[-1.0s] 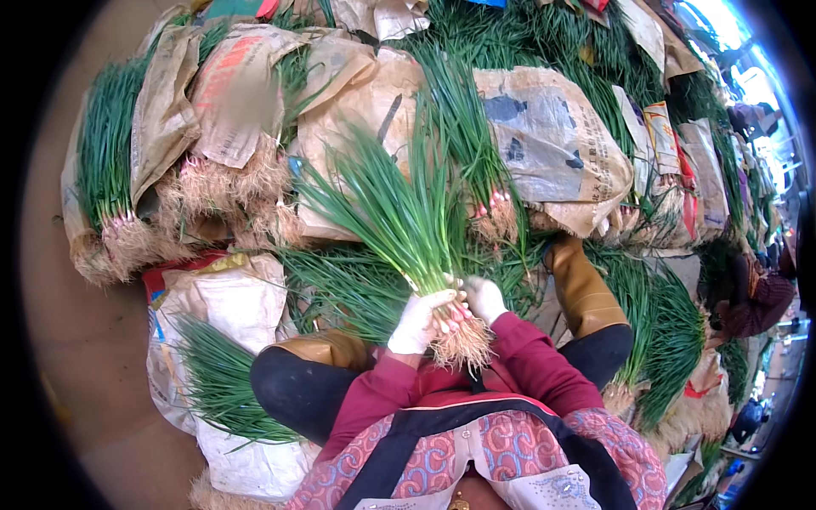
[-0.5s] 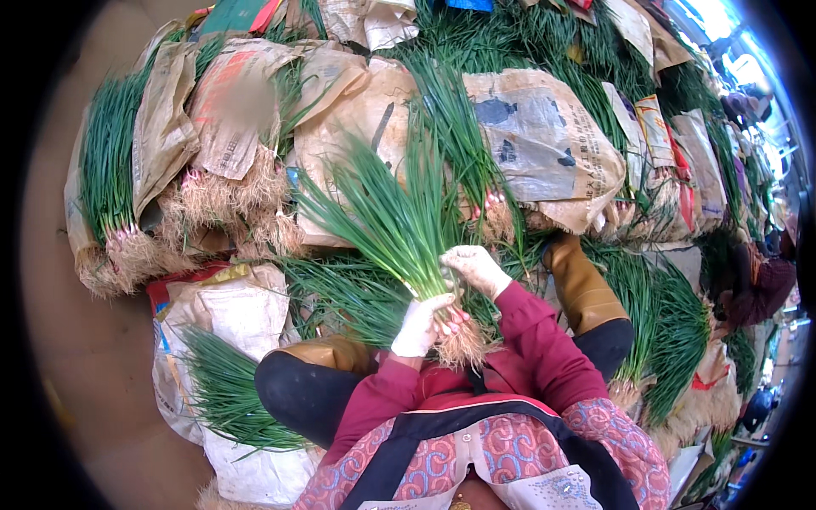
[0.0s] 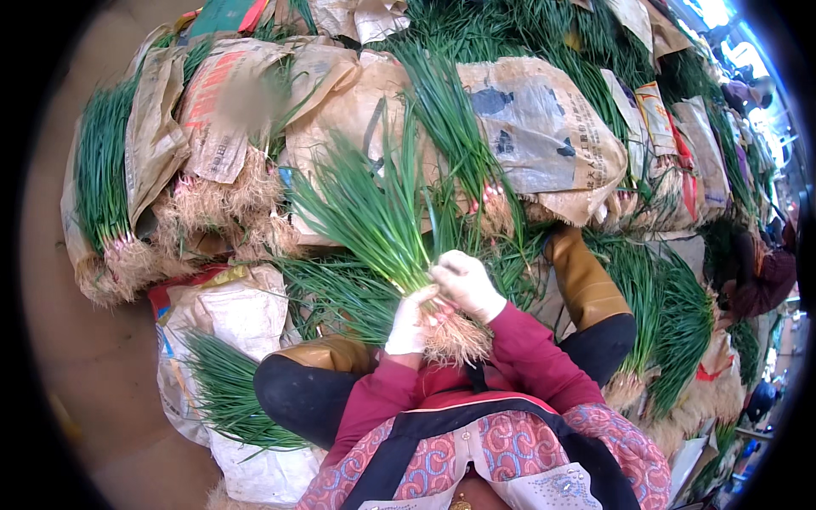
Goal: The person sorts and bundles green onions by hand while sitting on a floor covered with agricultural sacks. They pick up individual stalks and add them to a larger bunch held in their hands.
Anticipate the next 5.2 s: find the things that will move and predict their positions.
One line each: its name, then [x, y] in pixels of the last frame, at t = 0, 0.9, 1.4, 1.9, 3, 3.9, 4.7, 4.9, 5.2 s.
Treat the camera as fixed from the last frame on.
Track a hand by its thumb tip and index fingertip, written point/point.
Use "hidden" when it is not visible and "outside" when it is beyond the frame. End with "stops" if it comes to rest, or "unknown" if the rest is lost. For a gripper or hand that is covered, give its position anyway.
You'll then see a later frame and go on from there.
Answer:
large bunch of green onions: [393, 245] [380, 235] [380, 237] [383, 243] [375, 245] [387, 241] [380, 240] [392, 240] [391, 243]
green onion stalk: hidden hidden [465, 143] [427, 209] [404, 217] hidden hidden hidden hidden
green onion stalk: hidden hidden hidden hidden [452, 162] [412, 210] hidden hidden hidden
green onion stalk: hidden hidden hidden hidden hidden hidden [461, 182] [435, 213] [437, 207]
left hand: [433, 287]/[438, 286] [423, 285]/[423, 268] [424, 281]/[430, 263] [435, 284]/[440, 278] [426, 282]/[429, 265] [430, 289]/[436, 273] [427, 278]/[435, 266] [436, 284]/[443, 275] [438, 286]/[444, 276]
right hand: [436, 271]/[438, 273] [442, 254]/[436, 248] [479, 189]/[476, 191] [431, 258]/[433, 268] [466, 227]/[469, 225] [439, 268]/[444, 261] [468, 241]/[465, 246] [462, 295]/[455, 296] [436, 245]/[442, 256]

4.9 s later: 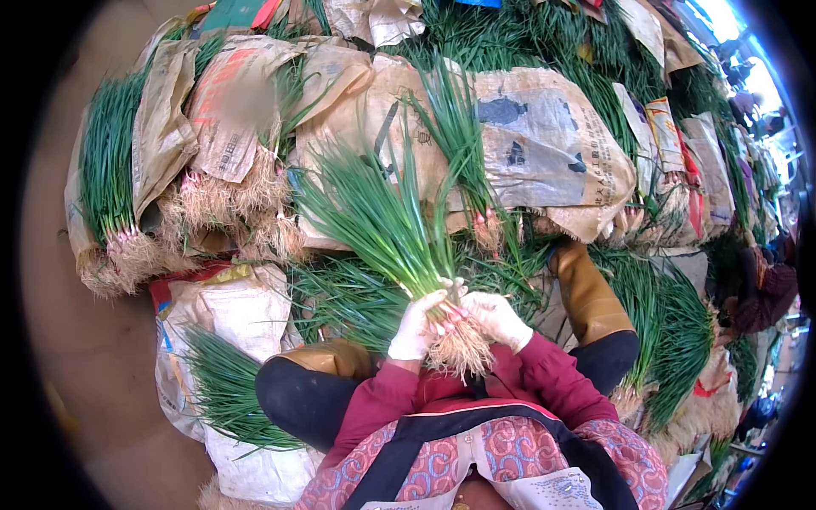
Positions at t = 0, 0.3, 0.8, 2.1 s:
green onion stalk: [442, 223] [444, 217] [433, 223] [449, 243]
left hand: [441, 294]/[447, 286] [442, 297]/[449, 287] [428, 290]/[436, 285] [438, 308]/[442, 301]
right hand: [466, 306]/[459, 306] [442, 255]/[448, 266] [447, 273]/[445, 285] [484, 222]/[477, 227]

